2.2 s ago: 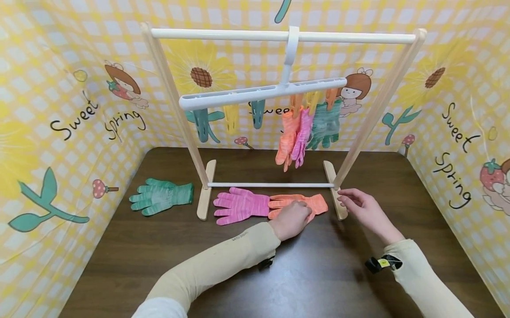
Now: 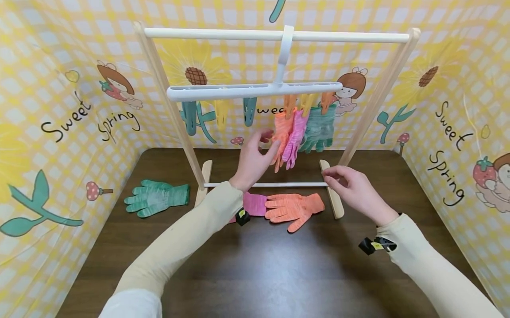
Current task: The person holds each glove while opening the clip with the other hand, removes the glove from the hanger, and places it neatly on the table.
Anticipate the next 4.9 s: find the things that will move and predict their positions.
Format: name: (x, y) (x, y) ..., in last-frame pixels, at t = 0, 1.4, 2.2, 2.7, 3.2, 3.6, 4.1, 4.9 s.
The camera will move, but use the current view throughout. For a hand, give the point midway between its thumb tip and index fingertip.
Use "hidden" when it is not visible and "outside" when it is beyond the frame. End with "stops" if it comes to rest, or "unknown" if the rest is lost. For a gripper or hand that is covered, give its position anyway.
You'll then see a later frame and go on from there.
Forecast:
orange knit glove: (280, 140) (280, 141) (280, 145) (280, 147) (282, 147) (283, 150) (280, 159) (280, 167)
left hand: (269, 137) (276, 124) (270, 122) (261, 113) (273, 124) (274, 129) (271, 142) (271, 154)
right hand: (314, 176) (279, 118) (280, 104) (274, 104) (277, 104) (276, 103) (277, 106) (280, 105)

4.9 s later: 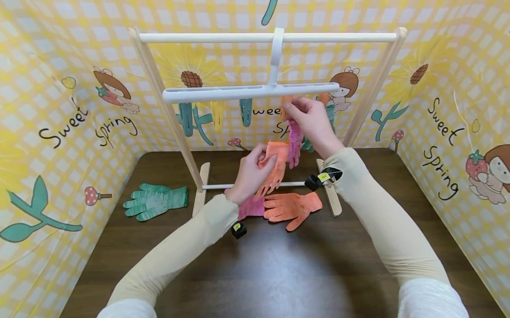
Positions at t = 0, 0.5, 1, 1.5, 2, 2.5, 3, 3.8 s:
orange knit glove: (276, 166) (276, 170) (277, 173) (284, 182) (299, 199) (309, 217) (310, 233) (312, 241)
left hand: (267, 154) (267, 159) (268, 167) (273, 181) (287, 201) (308, 219) (312, 238) (310, 245)
right hand: (274, 106) (277, 105) (278, 112) (288, 138) (309, 167) (321, 176) (324, 180) (326, 184)

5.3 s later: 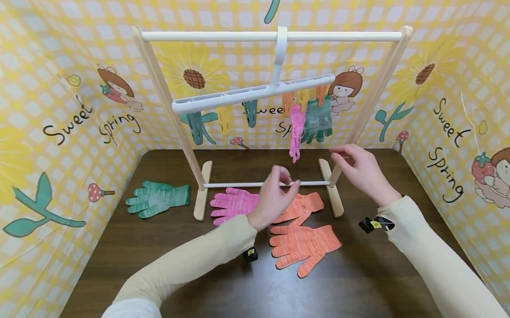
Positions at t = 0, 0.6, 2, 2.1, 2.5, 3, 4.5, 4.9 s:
pink knit glove: (296, 132) (296, 132) (290, 134) (292, 135) (296, 139) (297, 141) (274, 163) (270, 169)
left hand: (286, 180) (278, 145) (281, 120) (281, 120) (281, 122) (280, 124) (262, 150) (257, 158)
right hand: (322, 153) (316, 127) (294, 98) (294, 98) (292, 100) (292, 102) stops

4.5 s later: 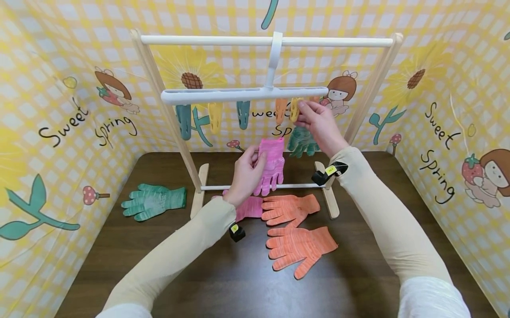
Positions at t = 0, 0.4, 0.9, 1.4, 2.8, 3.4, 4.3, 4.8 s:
pink knit glove: (271, 164) (267, 170) (256, 181) (250, 192) (238, 232) (237, 234) (238, 238) (238, 238)
left hand: (259, 152) (254, 160) (246, 172) (241, 191) (245, 235) (246, 234) (253, 222) (267, 197)
right hand: (287, 105) (287, 108) (290, 124) (294, 148) (300, 175) (299, 176) (308, 157) (313, 137)

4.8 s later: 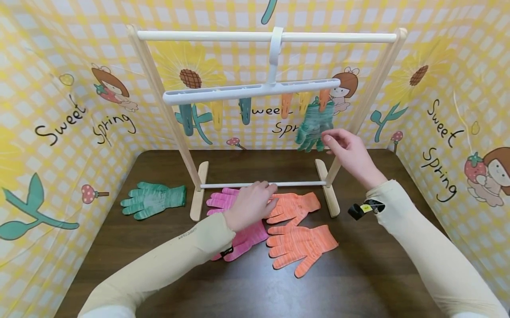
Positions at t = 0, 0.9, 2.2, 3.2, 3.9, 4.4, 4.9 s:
green knit glove: (316, 125) (316, 125) (313, 128) (314, 134) (306, 145) (295, 160) (287, 162)
left hand: (267, 196) (283, 145) (298, 125) (300, 129) (292, 141) (279, 157) (273, 159)
right hand: (314, 135) (317, 104) (310, 97) (308, 97) (309, 99) (307, 100) (306, 103)

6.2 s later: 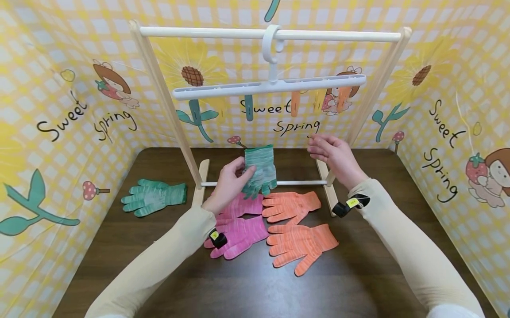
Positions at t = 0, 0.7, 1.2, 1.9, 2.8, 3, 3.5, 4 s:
green knit glove: (260, 170) (241, 174) (229, 175) (201, 185) (170, 194) (168, 197) (162, 197) (159, 197)
left hand: (245, 169) (225, 173) (212, 177) (185, 187) (156, 200) (153, 200) (145, 207) (138, 208)
right hand: (303, 137) (302, 153) (303, 161) (308, 170) (310, 179) (310, 180) (312, 182) (313, 184)

